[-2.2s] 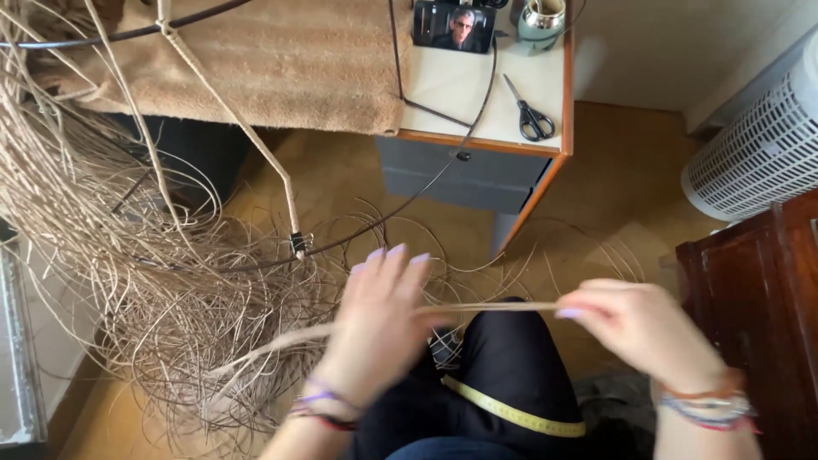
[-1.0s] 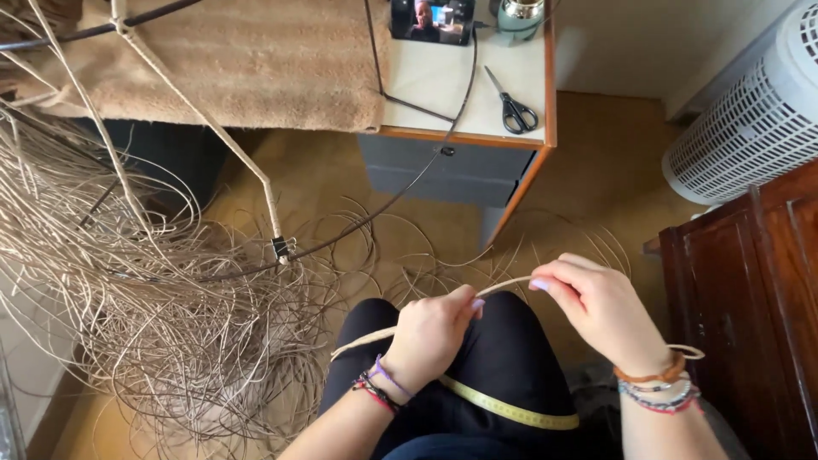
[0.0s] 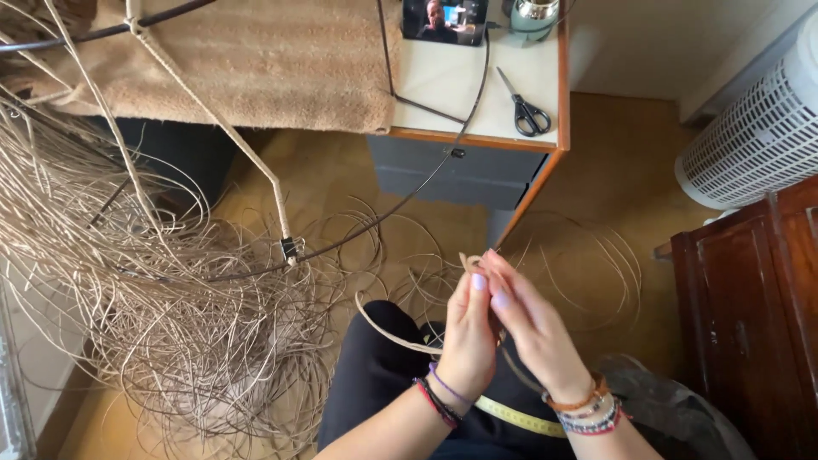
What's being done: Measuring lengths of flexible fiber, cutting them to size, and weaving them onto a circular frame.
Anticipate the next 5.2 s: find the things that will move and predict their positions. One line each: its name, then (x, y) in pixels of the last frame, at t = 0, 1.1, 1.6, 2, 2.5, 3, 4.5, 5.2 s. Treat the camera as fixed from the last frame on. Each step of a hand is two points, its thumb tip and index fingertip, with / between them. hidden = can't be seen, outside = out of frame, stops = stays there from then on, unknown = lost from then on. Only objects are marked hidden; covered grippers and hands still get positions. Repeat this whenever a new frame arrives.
bunch of tan fiber strands: (470, 271) (511, 307) (516, 316) (482, 268) (520, 272) (528, 285) (481, 269) (487, 286)
left hand: (479, 275)/(503, 279) (454, 327)/(458, 317) (516, 334)/(504, 286) (407, 299)/(406, 270) (490, 295)/(478, 299) (528, 311)/(538, 325) (382, 279)/(377, 269) (408, 296)/(400, 284)
right hand: (499, 299)/(486, 262) (577, 326)/(571, 321) (532, 325)/(535, 329) (582, 300)/(588, 311) (570, 284)/(568, 284) (541, 258)/(509, 254) (594, 303)/(595, 313) (590, 303)/(598, 317)

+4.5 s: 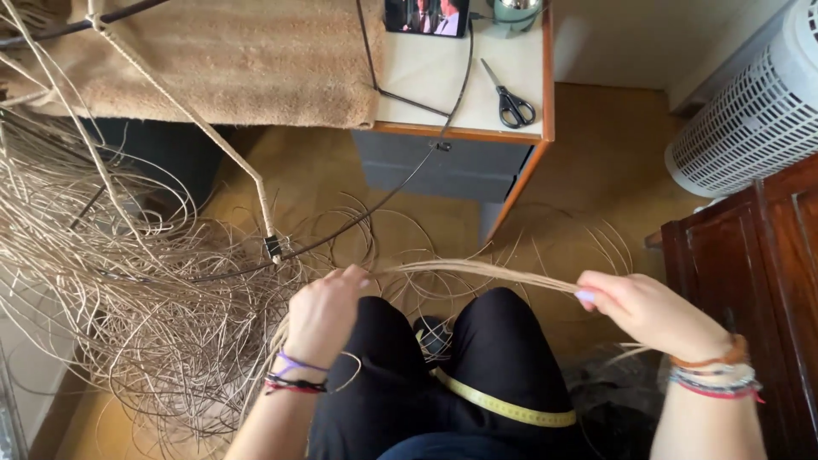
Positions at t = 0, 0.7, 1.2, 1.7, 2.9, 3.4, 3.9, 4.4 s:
bunch of tan fiber strands: (470, 267) (477, 284) (501, 278) (492, 280) (526, 334) (461, 288) (474, 293) (451, 270)
left hand: (371, 281)/(366, 271) (399, 297)/(390, 284) (485, 299)/(479, 305) (506, 292)/(523, 300) (506, 340)/(502, 322) (402, 311)/(402, 263) (398, 297)/(400, 290) (399, 298)/(405, 266)
right hand: (584, 297)/(585, 307) (580, 298)/(588, 311) (546, 300)/(542, 288) (506, 274)/(495, 257) (547, 337)/(552, 343) (536, 313)/(546, 315) (557, 300)/(571, 312) (513, 273)/(530, 277)

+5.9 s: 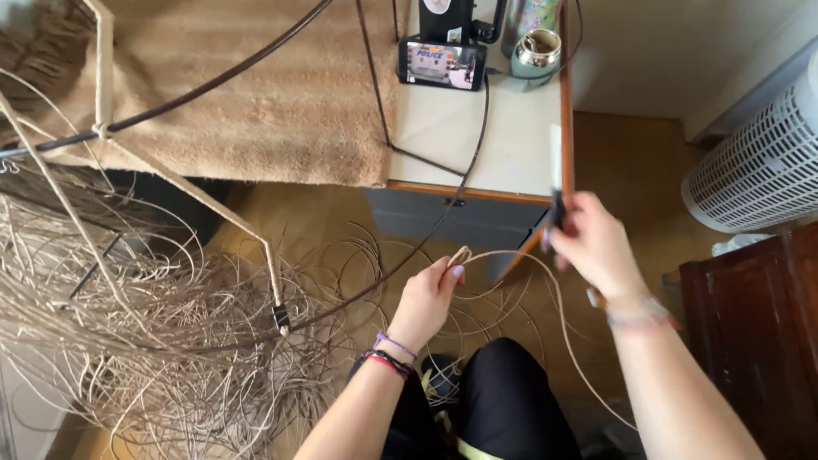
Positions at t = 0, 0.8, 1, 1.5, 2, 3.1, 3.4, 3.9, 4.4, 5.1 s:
bunch of tan fiber strands: (460, 258) (494, 311) (491, 313) (496, 301) (491, 301) (551, 335) (533, 352) (522, 353) (480, 309) (546, 366)
black-handled scissors: (556, 198) (524, 331) (520, 330) (517, 303) (527, 173) (532, 208) stops
left hand: (458, 272)/(462, 287) (501, 323)/(491, 296) (497, 313)/(501, 315) (484, 297)/(487, 321) (480, 289)/(488, 312) (526, 338)/(545, 339) (519, 338)/(537, 321) (519, 347)/(531, 327) (388, 285)/(398, 274) (531, 376)/(526, 337)
right hand: (546, 239)/(558, 223) (509, 361)/(514, 349) (507, 363)/(516, 354) (504, 334)/(510, 332) (531, 192)/(549, 178) (569, 344)/(549, 328) (567, 348)/(569, 342) (532, 371)/(526, 376) (587, 358)/(566, 346) (570, 363)/(558, 357)

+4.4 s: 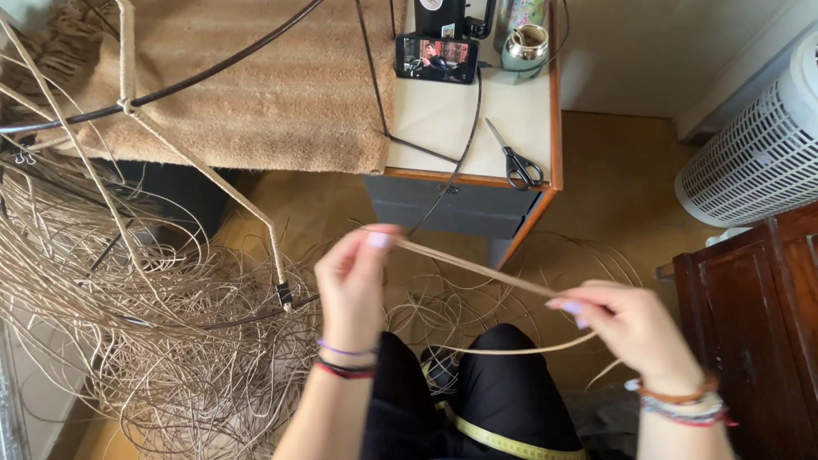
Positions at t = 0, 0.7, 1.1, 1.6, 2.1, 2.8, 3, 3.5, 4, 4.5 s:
bunch of tan fiber strands: (473, 267) (533, 312) (493, 241) (510, 260) (529, 282) (559, 292) (542, 289) (521, 284) (524, 282) (502, 254)
left hand: (386, 241)/(396, 232) (519, 320)/(514, 284) (330, 262)/(331, 251) (396, 285)/(404, 273) (510, 301)/(504, 259) (552, 319)/(546, 261) (472, 293)/(482, 284) (453, 302)/(444, 254) (482, 279)/(484, 273) (407, 241)/(411, 238)
right hand: (574, 314)/(555, 305) (556, 311)/(545, 307) (662, 282)/(653, 275) (634, 282)/(626, 274) (557, 287)/(553, 279) (573, 303)/(576, 301) (618, 291)/(610, 282) (571, 291)/(560, 284) (568, 284)/(560, 283) (625, 274)/(615, 274)

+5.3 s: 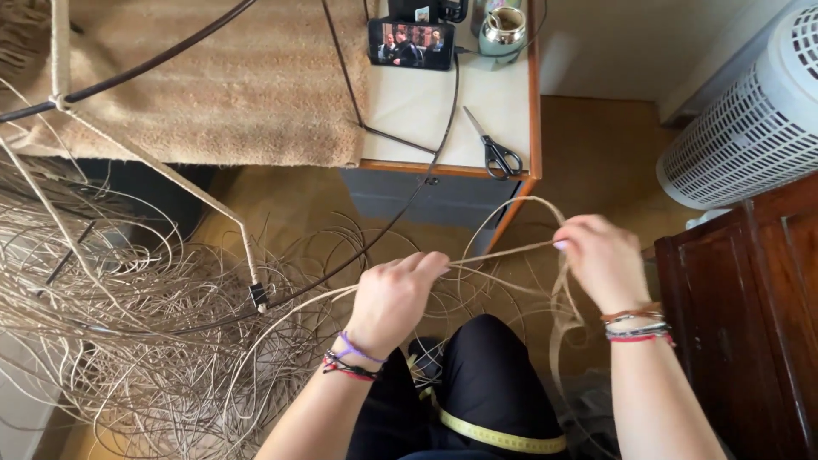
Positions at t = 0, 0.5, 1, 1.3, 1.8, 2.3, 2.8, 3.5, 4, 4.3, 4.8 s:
bunch of tan fiber strands: (501, 254) (474, 265) (479, 260) (526, 302) (475, 261) (499, 274) (487, 262) (475, 258) (465, 279) (489, 295) (508, 284)
left hand: (435, 265)/(441, 265) (451, 290)/(460, 277) (322, 272)/(325, 260) (516, 336)/(521, 288) (353, 278)/(349, 279) (448, 280)/(448, 274) (389, 242)/(390, 234) (421, 255)/(424, 260) (413, 285)/(413, 291) (478, 312)/(468, 287) (476, 297)/(465, 296)
right hand: (565, 249)/(561, 246) (509, 289)/(493, 255) (632, 281)/(623, 276) (535, 315)/(532, 310) (603, 293)/(598, 290) (548, 284)/(535, 280) (595, 288)/(590, 289) (530, 268)/(514, 238) (516, 279)/(503, 280) (503, 293)/(493, 296) (559, 276)/(543, 283)

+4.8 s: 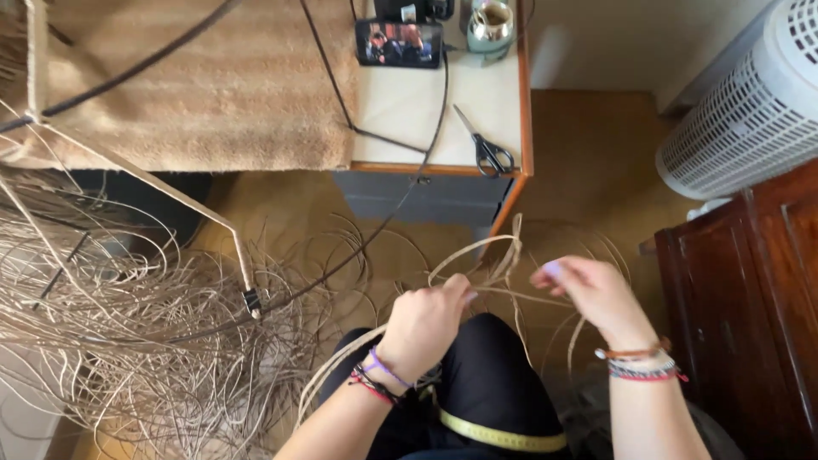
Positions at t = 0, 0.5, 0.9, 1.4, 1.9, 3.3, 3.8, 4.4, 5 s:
bunch of tan fiber strands: (501, 284) (487, 298) (480, 274) (473, 291) (484, 285) (485, 284) (496, 307) (491, 315) (483, 309)
left hand: (469, 298)/(458, 297) (437, 293)/(427, 294) (371, 266)/(364, 271) (466, 307)/(446, 295) (371, 300)/(362, 301) (348, 300)/(340, 297) (440, 323)/(449, 309) (483, 326)/(478, 303) (473, 328)/(463, 260)
right hand: (551, 274)/(537, 282) (535, 304)/(536, 307) (626, 297)/(616, 291) (487, 308)/(479, 302) (594, 291)/(584, 288) (639, 301)/(627, 299) (555, 315)/(548, 310) (509, 322)/(500, 313) (516, 315)/(512, 311)

